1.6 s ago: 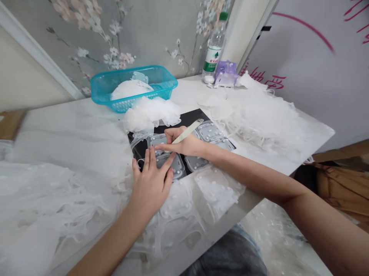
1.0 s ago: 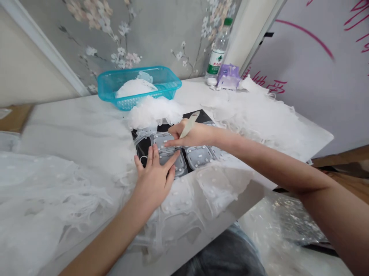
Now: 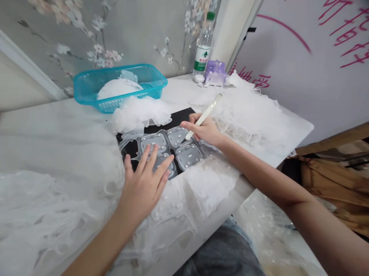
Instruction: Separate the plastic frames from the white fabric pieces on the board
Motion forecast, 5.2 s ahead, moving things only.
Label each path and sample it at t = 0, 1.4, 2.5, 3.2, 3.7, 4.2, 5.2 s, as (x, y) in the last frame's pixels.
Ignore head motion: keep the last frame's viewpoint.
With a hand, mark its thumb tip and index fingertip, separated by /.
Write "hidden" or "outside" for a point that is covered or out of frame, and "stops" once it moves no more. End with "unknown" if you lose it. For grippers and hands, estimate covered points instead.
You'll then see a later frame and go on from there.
cream-handled craft knife: (201, 119) (200, 119) (203, 112) (201, 115) (199, 116) (214, 91) (221, 94)
white fabric sheet with frames: (172, 176) (178, 176) (179, 174) (178, 175) (178, 175) (172, 170) (169, 168)
left hand: (165, 171)/(171, 157) (187, 162)/(187, 148) (185, 161)/(182, 144) (185, 161)/(184, 147) (185, 159)/(183, 144) (174, 150)/(170, 137) (175, 155)/(176, 144)
right hand: (177, 122)/(194, 127) (181, 132)/(198, 131) (190, 126)/(202, 125) (190, 127)/(202, 127) (187, 128)/(199, 128) (204, 89)/(206, 107) (213, 84)/(209, 110)

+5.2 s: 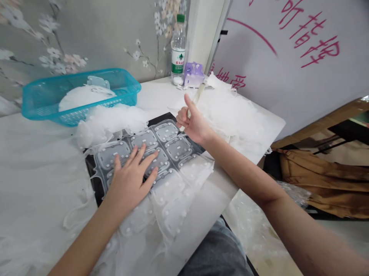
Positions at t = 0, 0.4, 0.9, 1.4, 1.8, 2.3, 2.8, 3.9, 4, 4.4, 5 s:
cream-handled craft knife: (194, 102) (189, 107) (182, 111) (181, 113) (180, 112) (185, 109) (199, 101) (178, 124) (178, 122) stops
left hand: (154, 168)/(156, 155) (174, 154)/(174, 143) (180, 159)/(178, 145) (181, 160)/(180, 144) (181, 160)/(179, 144) (181, 159)/(180, 145) (181, 158)/(176, 141) (179, 156)/(163, 136) stops
right hand: (185, 92)/(185, 119) (173, 99)/(187, 121) (166, 107)/(182, 124) (162, 116)/(182, 130) (161, 118)/(181, 130) (169, 109)/(186, 124) (181, 97)/(195, 117) (157, 130)/(180, 143) (157, 130)/(181, 143) (156, 133)/(179, 145) (158, 134)/(183, 139)

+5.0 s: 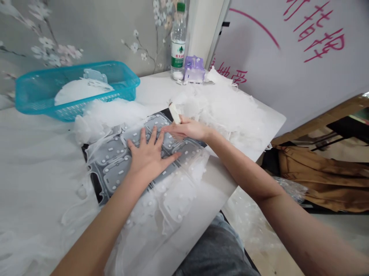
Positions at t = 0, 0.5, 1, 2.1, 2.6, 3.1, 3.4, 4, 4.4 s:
cream-handled craft knife: (176, 116) (176, 115) (170, 123) (176, 128) (177, 132) (177, 131) (176, 131) (175, 128) (178, 126)
left hand: (179, 151)/(163, 131) (178, 151)/(162, 132) (168, 162)/(160, 138) (168, 161)/(159, 142) (170, 160)/(162, 139) (169, 160)/(158, 140) (169, 160)/(159, 140) (168, 160)/(156, 136) (168, 159)/(159, 136)
right hand: (158, 129)/(183, 134) (157, 125)/(182, 136) (159, 135)/(182, 133) (153, 144)/(164, 148) (152, 152)/(168, 153) (154, 148)/(167, 150) (153, 149)/(166, 151) (150, 142)/(164, 149) (152, 136)/(161, 146)

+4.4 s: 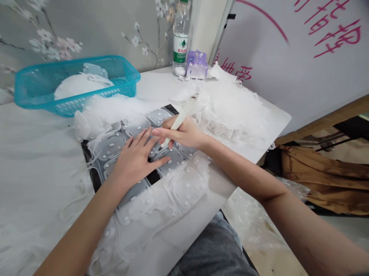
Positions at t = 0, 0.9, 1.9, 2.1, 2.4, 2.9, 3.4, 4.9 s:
cream-handled craft knife: (178, 123) (175, 129) (177, 124) (175, 127) (175, 128) (178, 131) (180, 121) (182, 120)
right hand: (150, 133)/(160, 143) (151, 146)/(169, 149) (151, 136)/(164, 144) (149, 142)/(163, 147) (150, 144)/(164, 149) (153, 147)/(169, 152) (157, 138)/(167, 144) (166, 134)/(172, 142)

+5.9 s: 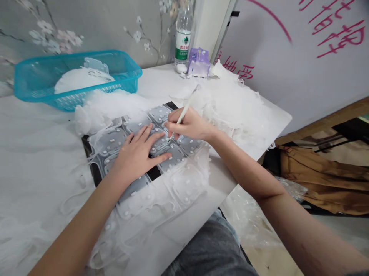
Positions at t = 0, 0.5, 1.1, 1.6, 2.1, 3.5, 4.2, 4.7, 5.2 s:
cream-handled craft knife: (184, 112) (180, 118) (181, 116) (178, 123) (182, 116) (178, 124) (174, 139) (174, 129) (172, 129)
white fabric sheet with frames: (148, 172) (148, 171) (147, 171) (148, 171) (148, 171) (138, 159) (140, 161) (141, 162) hidden
left hand: (169, 154)/(162, 136) (169, 155)/(161, 135) (169, 154)/(162, 135) (169, 155)/(161, 135) (169, 155)/(162, 134) (169, 161)/(162, 137) (167, 161)/(163, 139) (170, 163)/(164, 142) unknown
right hand: (166, 125)/(172, 137) (161, 132)/(170, 142) (164, 130)/(172, 138) (160, 135)/(168, 143) (165, 131)/(171, 139) (158, 121)/(165, 146) (146, 162)/(163, 160) (149, 148)/(160, 149) (149, 142)/(161, 153)

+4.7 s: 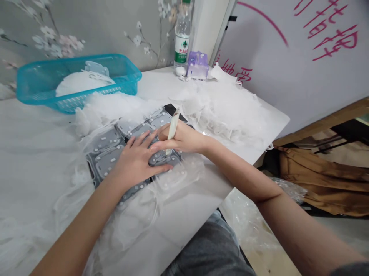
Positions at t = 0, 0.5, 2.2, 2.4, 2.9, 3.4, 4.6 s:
cream-handled craft knife: (172, 130) (170, 131) (170, 132) (184, 116) (171, 132) stops
right hand: (147, 149)/(159, 150) (147, 143)/(160, 154) (150, 139)/(160, 150) (159, 125)/(167, 143) (146, 144)/(165, 152) (149, 152)/(170, 150) (155, 139)/(162, 155)

